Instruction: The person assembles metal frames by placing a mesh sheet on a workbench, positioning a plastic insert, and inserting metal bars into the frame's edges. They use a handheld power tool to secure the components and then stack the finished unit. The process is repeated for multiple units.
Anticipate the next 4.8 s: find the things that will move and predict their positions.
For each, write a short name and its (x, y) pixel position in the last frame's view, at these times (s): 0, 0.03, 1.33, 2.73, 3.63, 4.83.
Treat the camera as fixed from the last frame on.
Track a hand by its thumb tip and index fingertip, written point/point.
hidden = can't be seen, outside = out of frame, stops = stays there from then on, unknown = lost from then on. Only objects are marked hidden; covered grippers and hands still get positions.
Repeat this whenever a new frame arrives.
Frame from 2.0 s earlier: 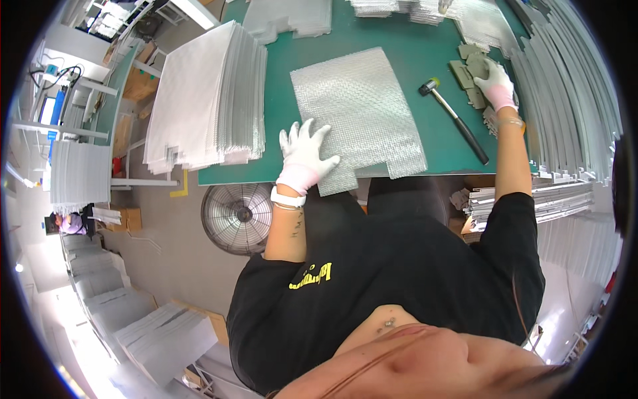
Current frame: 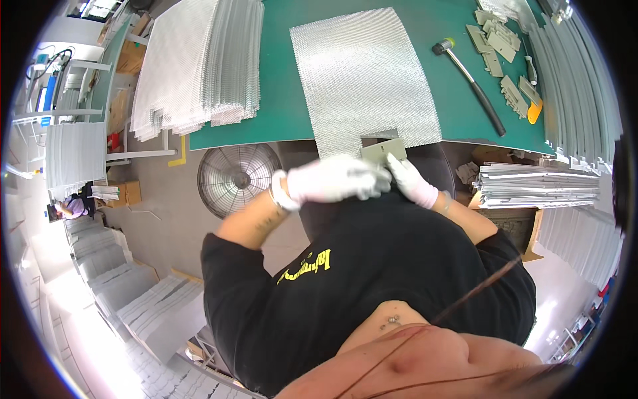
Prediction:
layered silver mesh sheet: (365, 80) (365, 80) hidden (375, 56) (375, 56) (355, 49)
gray-green plastic insert: (383, 153) (391, 150) (421, 168) (383, 102) (383, 102) (357, 89)
bendable metal frame bar: hidden hidden hidden (427, 152) (448, 160) (433, 152)
left hand: (373, 184)/(379, 164) (377, 161)/(382, 141) unknown
right hand: (388, 153)/(374, 160) (388, 151)/(374, 158) (431, 150)/(423, 154) (392, 207)/(396, 199) (444, 59)/(433, 65) (433, 133)/(431, 103)

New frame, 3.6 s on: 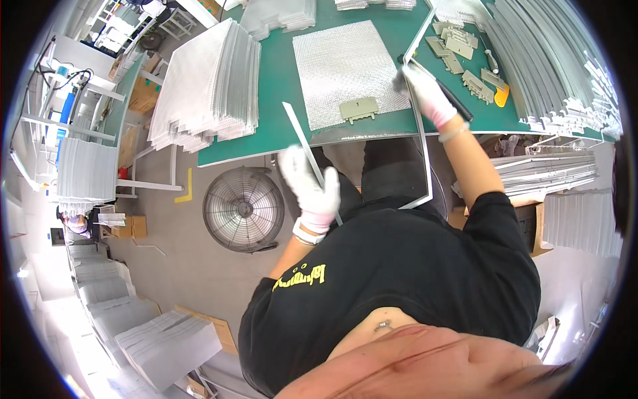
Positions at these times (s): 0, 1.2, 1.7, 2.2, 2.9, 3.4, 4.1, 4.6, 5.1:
layered silver mesh sheet: (349, 74) (331, 70) (337, 70) (336, 77) (331, 36) (246, 33) outside outside (327, 3)
gray-green plastic insert: (359, 109) (337, 102) (343, 101) (348, 109) (359, 104) (314, 136) (336, 19) (335, 31) (340, 75)
bendable metal frame bar: (423, 150) (413, 152) (418, 154) (423, 152) (435, 141) (420, 135) (420, 71) stops
left hand: (337, 170)/(313, 147) (379, 84)/(384, 77) (387, 87)/(390, 80) (293, 115)/(292, 107) (302, 118)/(277, 95) (239, 174)/(233, 168) (256, 48)/(243, 32) (268, 56)/(261, 48) (268, 55)/(260, 40)
right hand: (405, 67)/(399, 75) (406, 131)/(403, 108) (404, 115)/(398, 97) (390, 87)/(391, 87) (416, 85)/(408, 79) (396, 92)/(383, 77) (414, 9)/outside (410, 28)/(409, 16) (422, 20)/(420, 8)

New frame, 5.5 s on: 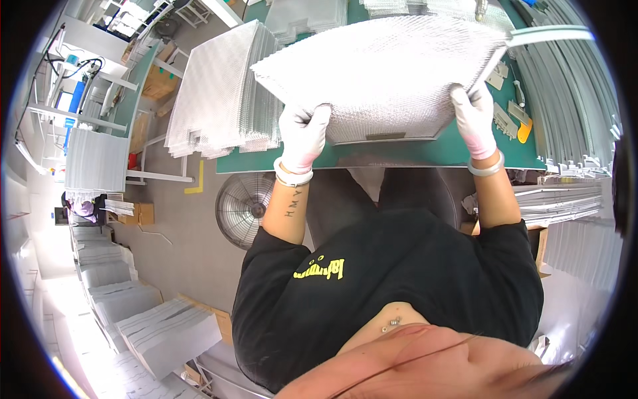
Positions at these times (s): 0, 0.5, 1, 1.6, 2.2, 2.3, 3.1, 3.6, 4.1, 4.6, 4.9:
layered silver mesh sheet: (384, 78) (379, 87) (408, 215) (408, 219) (383, 91) (387, 95) (387, 87) (385, 92) (388, 97) (384, 97) (391, 92)
gray-green plastic insert: (385, 137) (383, 133) (382, 143) (383, 134) (383, 120) (383, 116) (383, 129) stops
bendable metal frame bar: (459, 110) (455, 108) (457, 155) (461, 158) (519, 46) (519, 58) outside (352, 26) (357, 47) (352, 38) outside
left hand: (324, 105)/(320, 96) (300, 95)/(299, 79) (346, 175)/(361, 151) (418, 147)/(428, 131) (294, 118)/(289, 104) (302, 114)/(294, 104) (305, 88)/(305, 87) (305, 98)/(302, 90) (315, 99)/(309, 88) stops
right hand: (452, 84)/(449, 70) (481, 47)/(476, 49) (488, 232)/(499, 221) (491, 242)/(500, 223) (485, 62)/(469, 56) (488, 73)/(472, 61) (492, 60)/(462, 13) (489, 65)/(451, 20) (488, 69)/(456, 42) (473, 60)/(449, 34) (491, 20)/outside

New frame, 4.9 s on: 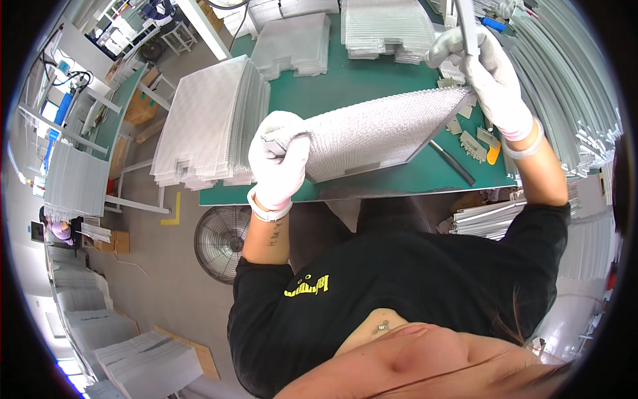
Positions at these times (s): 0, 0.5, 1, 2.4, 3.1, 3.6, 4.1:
layered silver mesh sheet: (374, 133) (372, 133) (371, 132) (363, 145) (349, 130) (344, 131) (361, 117)
gray-green plastic insert: (363, 168) (368, 166) (369, 163) (361, 172) (347, 174) (345, 175) (355, 171)
bendable metal frame bar: (468, 35) (460, 46) (366, 30) (335, 116) (328, 88) (325, 88) (355, 69)
left hand: (303, 137)/(298, 128) (296, 140)/(293, 131) (295, 142)/(292, 135) (309, 129)/(291, 113) (280, 114)/(260, 100) (281, 109)/(259, 93) (279, 99)/(264, 81)
right hand: (462, 64)/(443, 46) (455, 101)/(474, 70) (458, 105)/(460, 76) (410, 110)/(382, 102) (397, 93)/(344, 79) (391, 95)/(343, 80) (454, 107)/(452, 79)

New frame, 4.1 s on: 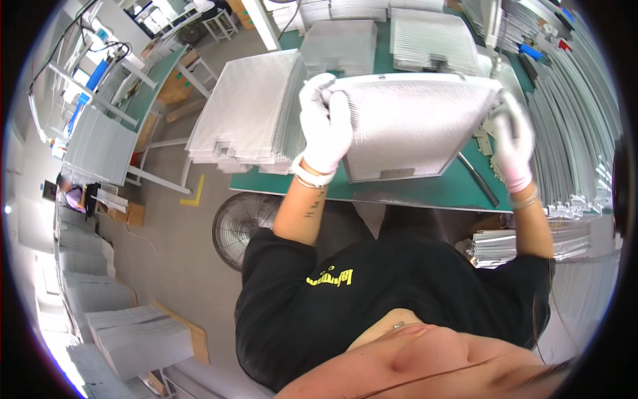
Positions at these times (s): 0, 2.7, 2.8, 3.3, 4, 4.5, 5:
layered silver mesh sheet: (409, 125) (376, 107) (380, 104) (370, 135) (359, 165) (418, 208) (444, 218)
gray-green plastic insert: (397, 174) (338, 96) (344, 93) (335, 105) (327, 118) (416, 183) hidden
bendable metal frame bar: (409, 79) (364, 76) (368, 73) (387, 149) (398, 221) (425, 177) (448, 202)
power drill with gray feeder attachment: (495, 25) (438, 66) (441, 75) (407, 93) (454, 70) (453, 80) (445, 107)
left hand: (335, 95)/(323, 75) (476, 132)/(479, 123) (480, 132)/(481, 121) (472, 138)/(468, 125) (356, 256)/(356, 248) (397, 179)/(396, 164) (426, 203)/(426, 188)
right hand: (490, 128)/(491, 102) outside outside (511, 28)/outside outside (536, 22)/outside (543, 49)/(502, 16)

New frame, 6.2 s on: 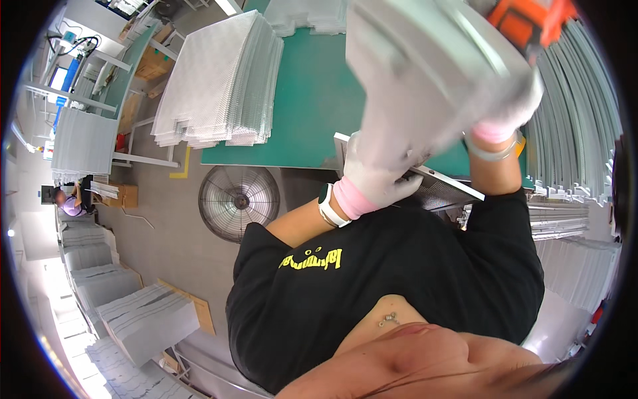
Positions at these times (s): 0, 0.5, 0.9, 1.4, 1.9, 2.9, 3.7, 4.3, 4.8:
layered silver mesh sheet: (434, 197) (401, 186) (489, 97) hidden hidden hidden hidden hidden hidden
gray-green plastic insert: hidden (402, 148) (568, 134) hidden hidden hidden hidden hidden hidden
bendable metal frame bar: (434, 176) (414, 133) (587, 103) hidden hidden hidden hidden hidden hidden
power drill with gray feeder attachment: (444, 70) outside outside outside stops
notched silver mesh sheet: (202, 78) (202, 78) (202, 78) (197, 76) (330, 58) (351, 105) stops
thin see-through mesh sheet: (307, 15) (307, 15) (307, 15) (307, 15) (300, 8) outside (297, 51) (327, 78) (349, 94)
left hand: (415, 178)/(418, 154) (399, 147)/(387, 118) (248, 100)/(218, 70) (196, 104)/(176, 95) (318, 187)/(286, 130) (349, 144)/(331, 114) (286, 117)/(262, 94) (278, 113)/(261, 99) (170, 104)/(156, 88)

